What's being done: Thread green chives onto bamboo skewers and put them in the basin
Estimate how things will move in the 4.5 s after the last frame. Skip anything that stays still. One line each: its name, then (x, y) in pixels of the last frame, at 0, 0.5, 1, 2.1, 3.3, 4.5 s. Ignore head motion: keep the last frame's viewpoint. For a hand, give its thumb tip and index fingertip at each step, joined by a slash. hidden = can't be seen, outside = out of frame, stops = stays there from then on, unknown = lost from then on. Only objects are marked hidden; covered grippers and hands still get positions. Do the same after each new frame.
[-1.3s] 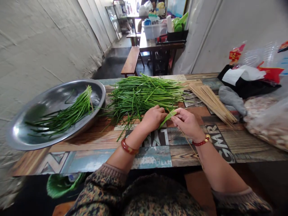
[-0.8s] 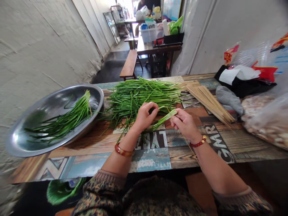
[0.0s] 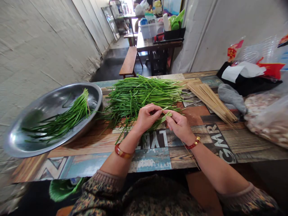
small bunch of green chives: (161, 121) (161, 121) (162, 121) (162, 121) (164, 119) (163, 114)
bamboo skewer: (185, 146) (184, 147) (184, 147) (184, 147) (183, 147) (181, 141)
left hand: (162, 111)/(163, 112) (162, 111)/(162, 112) (162, 110)/(162, 112) (162, 111)/(162, 114) (163, 112)/(162, 116) (165, 116)/(166, 114)

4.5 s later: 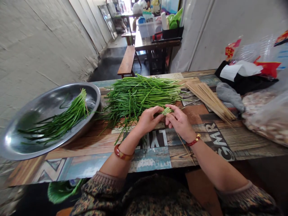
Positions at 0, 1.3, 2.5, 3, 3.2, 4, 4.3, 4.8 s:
small bunch of green chives: (163, 113) (170, 123) (173, 126) stops
bamboo skewer: (181, 140) (200, 148) (201, 152) (198, 149) (199, 151) (197, 148) stops
left hand: (165, 115)/(165, 114) (158, 96)/(164, 96) (172, 113)/(173, 114) (167, 112)/(168, 114) (167, 115)/(172, 111) (173, 117)/(173, 118) stops
right hand: (167, 114)/(165, 107) (182, 113)/(179, 113) (180, 120)/(178, 121) (179, 120)/(177, 121) (179, 121)/(177, 121) (178, 120)/(172, 116) stops

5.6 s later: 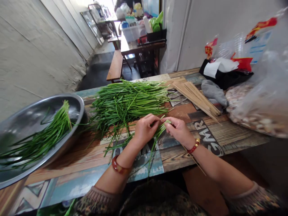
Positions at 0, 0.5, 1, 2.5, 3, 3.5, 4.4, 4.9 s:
bamboo skewer: (186, 149) (184, 151) (184, 152) (187, 156) (187, 156) (188, 155) (186, 153) (186, 153)
left hand: (159, 122)/(160, 124) (159, 123)/(160, 124) (161, 125)/(164, 126) (155, 116)/(155, 117) (152, 110)/(151, 113) (155, 117)/(158, 116) (160, 120)/(161, 120) (162, 121)/(161, 122)
right hand: (164, 124)/(160, 122) (164, 125)/(162, 117) (164, 125)/(165, 121) (163, 127)/(163, 126) (163, 127)/(163, 126) (164, 125)/(162, 122) stops

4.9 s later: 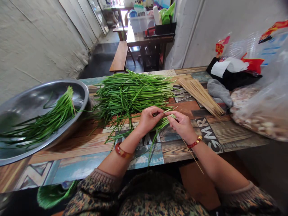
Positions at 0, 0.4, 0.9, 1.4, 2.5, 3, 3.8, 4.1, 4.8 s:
left hand: (166, 114)/(165, 115) (166, 114)/(166, 115) (166, 114)/(166, 115) (164, 115)/(165, 117) (163, 116)/(168, 118) (157, 108)/(159, 106) (157, 110)/(160, 109) (160, 111)/(162, 109) (161, 113)/(162, 112)

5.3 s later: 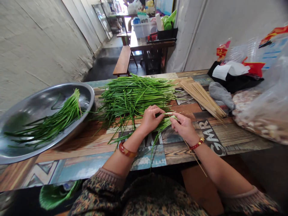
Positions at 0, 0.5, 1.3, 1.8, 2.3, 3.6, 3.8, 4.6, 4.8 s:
left hand: (164, 114)/(165, 115) (165, 114)/(165, 116) (166, 115)/(167, 117) (165, 116)/(166, 118) (168, 119)/(169, 119) (165, 114)/(166, 115) stops

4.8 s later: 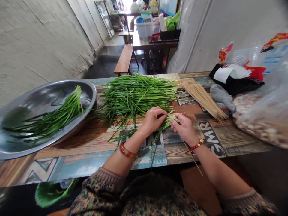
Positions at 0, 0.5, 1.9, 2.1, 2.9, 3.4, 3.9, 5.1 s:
bamboo skewer: (188, 148) (188, 148) (186, 147) (187, 146) (185, 143) stops
right hand: (170, 120)/(168, 117) (170, 120)/(171, 110) (170, 119)/(173, 114) (170, 120)/(172, 112) (169, 122)/(169, 123) (168, 123)/(169, 123) (168, 123)/(169, 124) (167, 125)/(168, 125)

